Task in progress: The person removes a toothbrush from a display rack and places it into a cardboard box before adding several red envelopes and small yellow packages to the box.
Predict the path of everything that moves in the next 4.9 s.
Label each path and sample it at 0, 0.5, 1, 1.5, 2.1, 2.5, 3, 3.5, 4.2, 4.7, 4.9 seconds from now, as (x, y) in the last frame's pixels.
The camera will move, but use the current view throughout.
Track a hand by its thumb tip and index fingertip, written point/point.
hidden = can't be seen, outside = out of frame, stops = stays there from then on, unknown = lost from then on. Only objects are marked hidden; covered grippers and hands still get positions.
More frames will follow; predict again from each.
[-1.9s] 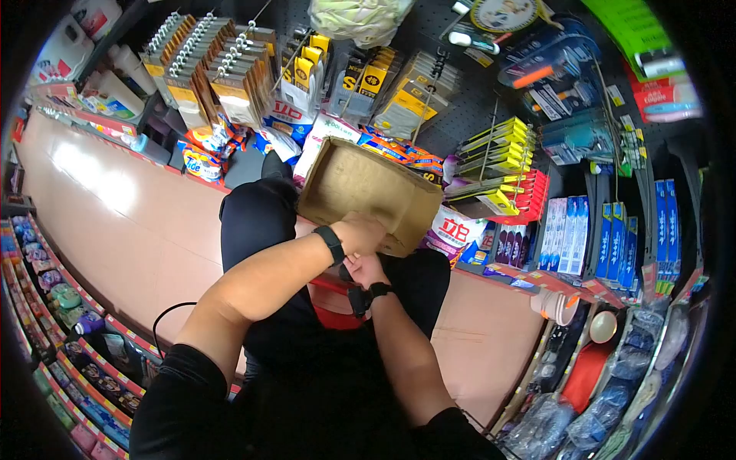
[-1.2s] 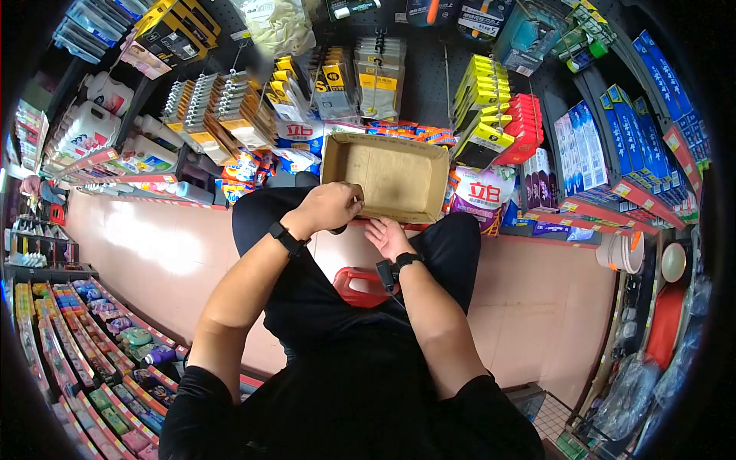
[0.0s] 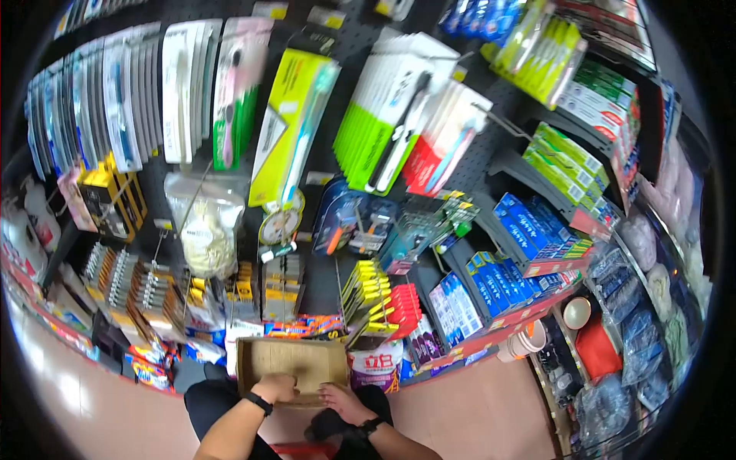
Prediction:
red and white Colgate toothbrush pack: (451, 140) (451, 140) (451, 140) (439, 137) (446, 152) (446, 150) (456, 161) (480, 174) (427, 293) (357, 349) (351, 355)
left hand: (298, 393)/(290, 388) (308, 387)/(303, 384) (450, 248)/(449, 220) (442, 188)/(418, 151) (451, 186)/(448, 175) (445, 185)/(444, 174) (445, 200)/(447, 192) (470, 218)/(473, 209) (395, 345)/(398, 329) (342, 388)/(342, 376) (336, 391)/(338, 380)
right hand: (327, 386)/(321, 386) (404, 327)/(398, 322) (449, 211)/(452, 200) (444, 179)/(454, 160) (463, 185)/(460, 175) (460, 186)/(455, 177) (461, 202)/(461, 191) (490, 223)/(491, 210) (426, 350)/(433, 328) (365, 385)/(367, 373) (358, 388)/(360, 377)

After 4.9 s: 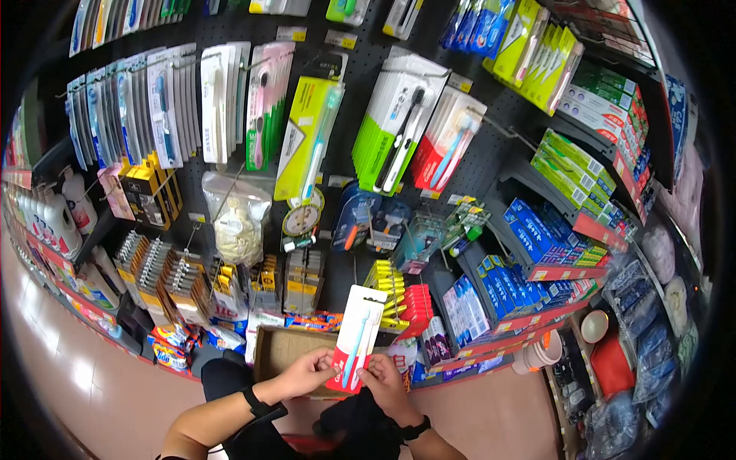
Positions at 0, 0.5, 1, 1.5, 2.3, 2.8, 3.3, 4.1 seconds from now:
red and white Colgate toothbrush pack: (357, 339) (349, 344) (332, 370) (328, 375) (398, 293) (481, 186) (472, 180) (455, 172)
left hand: (340, 372)/(343, 362) (335, 376)/(339, 366) (328, 381)/(330, 381) (322, 391)/(319, 386) (371, 330)/(376, 312) (459, 229)/(463, 202) (460, 216)/(463, 195) (429, 286)/(443, 277)
right hand: (360, 371)/(363, 361) (356, 375)/(359, 365) (338, 388)/(339, 384) (327, 392)/(326, 391) (392, 335)/(403, 314) (483, 237)/(491, 210) (477, 220)/(481, 200) (473, 207)/(483, 190)

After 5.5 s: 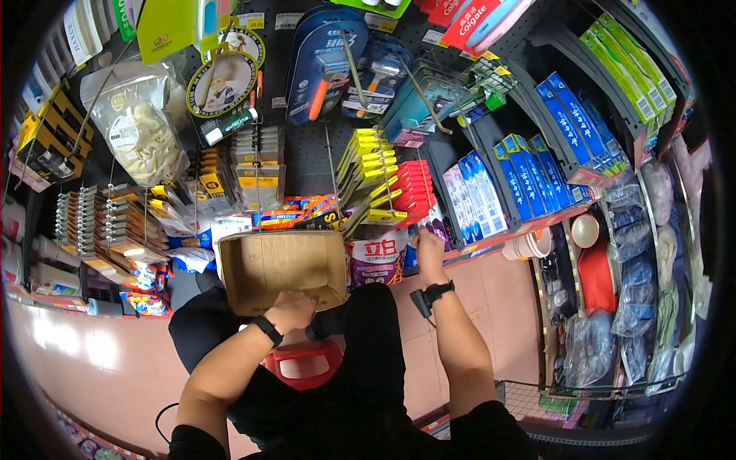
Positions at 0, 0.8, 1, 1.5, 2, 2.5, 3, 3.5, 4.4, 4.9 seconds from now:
red envelope pack: (419, 208) (414, 213) (414, 214) (413, 215) (411, 218) (424, 240) (355, 282) (332, 275) (306, 270) (301, 275)
left hand: (309, 311)/(309, 306) (310, 310)/(313, 303) (309, 310)/(313, 303) (310, 311)/(313, 305) (309, 311)/(312, 305) (313, 311)/(315, 305) (346, 292)/(344, 286) (322, 294)/(308, 279) (319, 300)/(317, 294) (332, 294)/(330, 290)
right hand: (421, 227)/(414, 243) (413, 222)/(422, 214) (413, 223)/(424, 215) (412, 223)/(420, 222) (417, 223)/(423, 220) (438, 240)/(439, 229) (369, 279)/(368, 265) (333, 283)/(330, 274) (422, 229)/(423, 227) (415, 214)/(422, 205)

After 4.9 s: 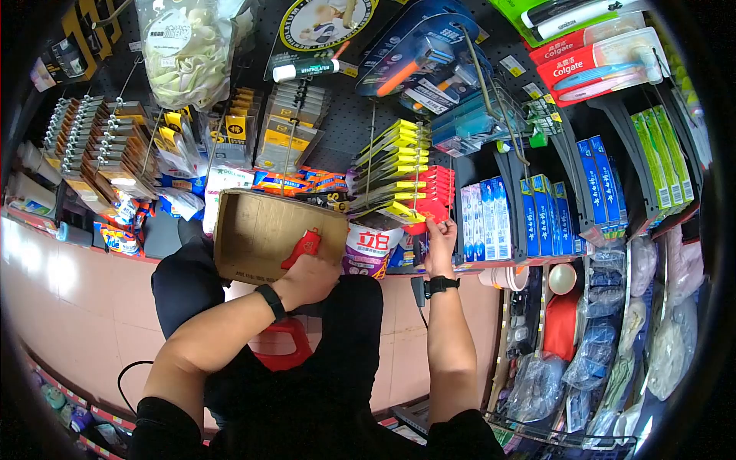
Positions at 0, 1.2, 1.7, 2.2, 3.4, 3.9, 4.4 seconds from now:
red envelope pack: (428, 215) (370, 278) (341, 257) (295, 251) stops
red envelope pack: hidden hidden hidden (432, 204) (428, 227) (404, 274) (351, 258)
left hand: (332, 279)/(330, 274) (354, 287)/(348, 264) (330, 267)/(322, 252) (327, 273)/(325, 254) (320, 276)/(320, 272) (352, 285)/(344, 262) (342, 267)/(331, 250)
right hand: (430, 219)/(438, 213) (374, 282)/(380, 268) (344, 266)/(345, 257) (366, 265)/(368, 258) (438, 227)/(437, 218) (418, 276)/(422, 267) (357, 269)/(359, 256)

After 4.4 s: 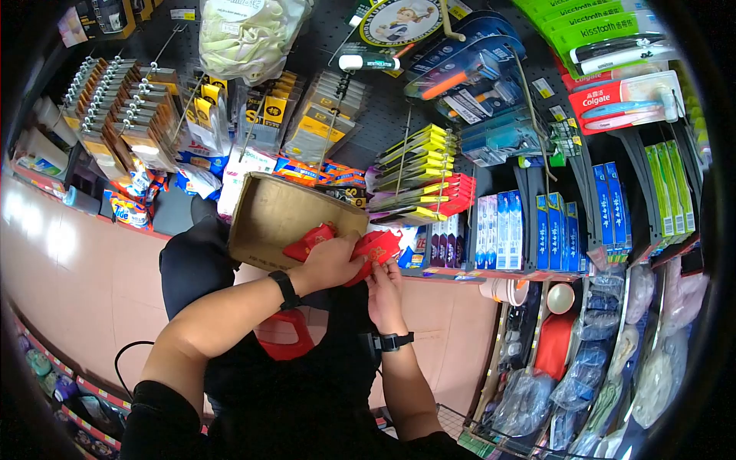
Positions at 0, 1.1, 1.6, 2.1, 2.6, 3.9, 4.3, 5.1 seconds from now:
red envelope pack: (374, 252) (314, 241) (293, 244) stops
yellow and black package: (408, 216) (413, 215) (416, 239) (379, 240) (348, 235) (281, 218) (288, 221) (288, 221)
left hand: (364, 260)/(354, 242) (359, 257)/(363, 242) (374, 264)/(379, 239) (369, 247)/(361, 234) (341, 237)/(338, 219) (343, 233)/(347, 203) (350, 244)/(351, 218) (352, 245)/(357, 225)
right hand: (377, 264)/(380, 252) (432, 223)/(441, 215) (440, 244)/(444, 235) (383, 258)/(388, 242) (347, 253)/(351, 235) (325, 244)/(329, 230) (404, 224)/(409, 218) (425, 221)/(432, 210)

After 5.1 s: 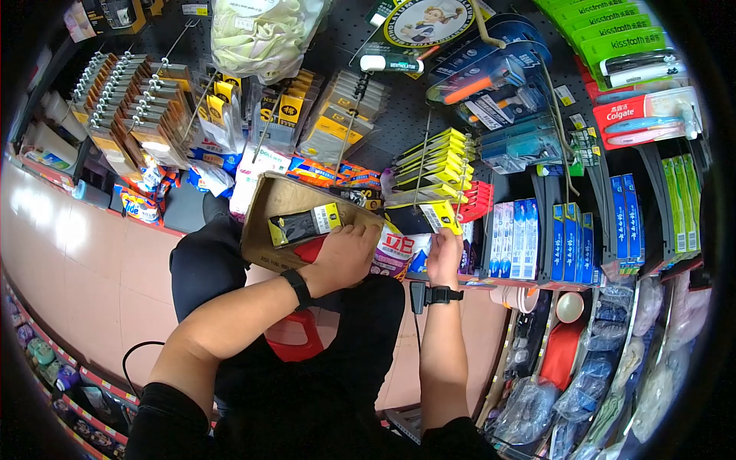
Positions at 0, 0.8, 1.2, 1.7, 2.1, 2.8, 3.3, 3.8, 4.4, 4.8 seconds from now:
yellow and black package: (424, 219) (392, 252) (317, 250) (299, 223) stops
yellow and gray package: hidden (421, 203) (421, 203) (421, 203) (427, 201) (418, 204) (424, 234) (387, 255) (304, 235) (303, 223)
left hand: (367, 250)/(373, 230) (378, 258)/(381, 239) (356, 250)/(359, 227) (365, 254)/(367, 236) (369, 253)/(367, 243) (364, 256)/(364, 251) (366, 259)/(367, 253) (376, 263)/(384, 244) (361, 243)/(366, 211) (360, 255)/(366, 236)
right hand: (441, 228)/(448, 217) (398, 265)/(406, 250) (361, 262)/(366, 246) (383, 252)/(380, 248) (439, 207)/(450, 199) (440, 218)/(446, 209) (446, 248)/(451, 240) (404, 271)/(408, 257) (362, 252)/(357, 244) (435, 228)/(438, 220)

